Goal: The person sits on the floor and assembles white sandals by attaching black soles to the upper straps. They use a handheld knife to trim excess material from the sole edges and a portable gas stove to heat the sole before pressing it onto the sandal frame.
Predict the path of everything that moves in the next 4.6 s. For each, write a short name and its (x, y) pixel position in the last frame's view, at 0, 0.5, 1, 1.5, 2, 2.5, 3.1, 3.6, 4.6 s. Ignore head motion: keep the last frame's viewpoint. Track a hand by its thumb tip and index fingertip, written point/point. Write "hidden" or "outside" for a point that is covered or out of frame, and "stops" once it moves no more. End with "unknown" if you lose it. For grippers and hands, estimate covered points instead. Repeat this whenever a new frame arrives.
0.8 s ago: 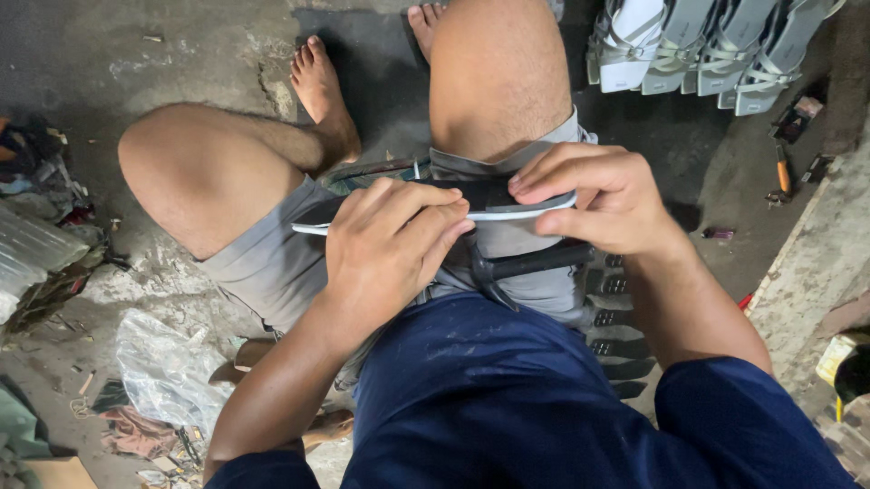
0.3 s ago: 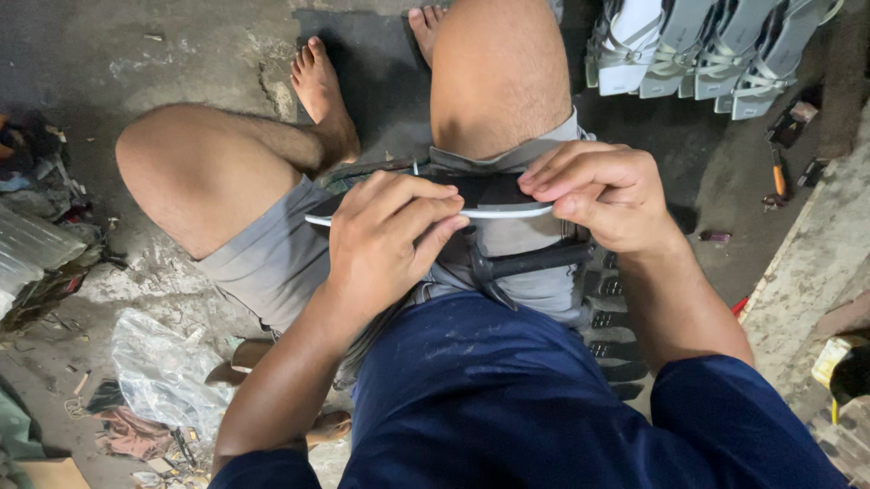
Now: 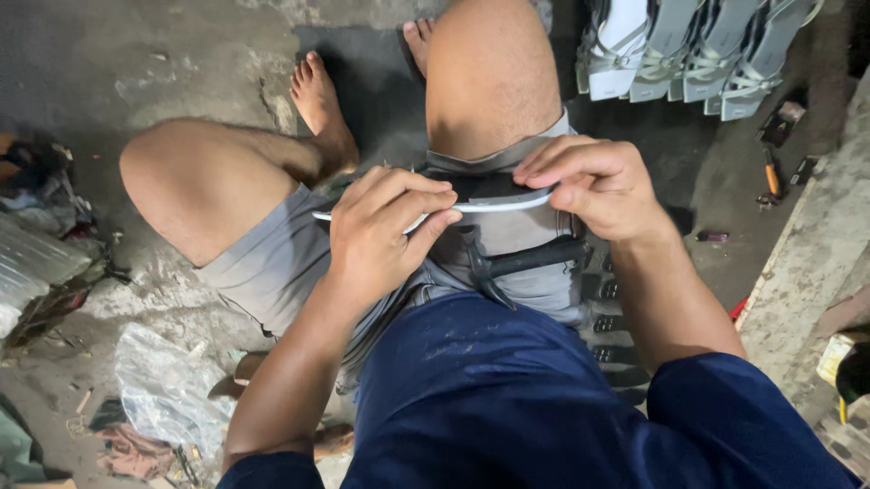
white strappy sandal with black sole: (438, 197) (592, 309) (541, 306) (495, 262) (476, 229) (473, 233) (476, 231) (506, 125) (370, 202)
left hand: (455, 214)/(447, 201) (559, 371)/(544, 330) (506, 421)/(482, 381) (465, 376)/(437, 338) (449, 328)/(422, 292) (449, 303)/(425, 291) (446, 311)/(416, 285) (415, 246)/(426, 215) (405, 259)/(296, 136)
right hand: (553, 201)/(537, 184) (662, 409)/(654, 368) (556, 420)/(534, 363) (480, 364)/(468, 307) (453, 300)/(461, 263) (461, 287)/(462, 261) (492, 262)/(490, 246) (505, 229)/(511, 169) (453, 264)/(441, 210)

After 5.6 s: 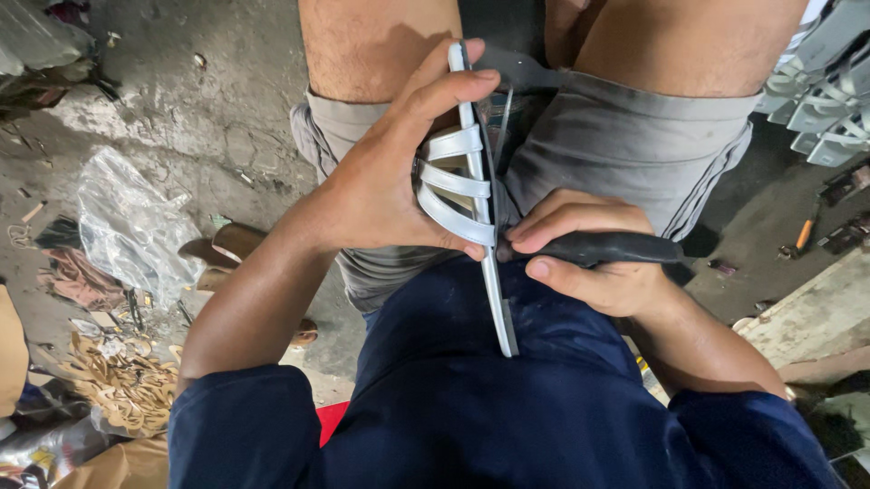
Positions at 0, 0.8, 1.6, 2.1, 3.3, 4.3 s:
white strappy sandal with black sole: (473, 197) (467, 199) (465, 209) (463, 208) (493, 181) (517, 202)
black-handled hammer: (587, 249) (583, 244) (585, 207) (588, 191) (641, 182) (686, 224)
left hand: (479, 259)/(478, 91) (473, 243)/(475, 105) (479, 227)/(471, 88) (467, 210)/(448, 66) (504, 222)/(518, 107) (535, 213)/(555, 162)
right hand: (531, 265)/(524, 248) (517, 256)/(516, 235) (517, 233)/(511, 213) (514, 216)/(507, 196) (558, 220)/(548, 194) (584, 231)/(590, 203)

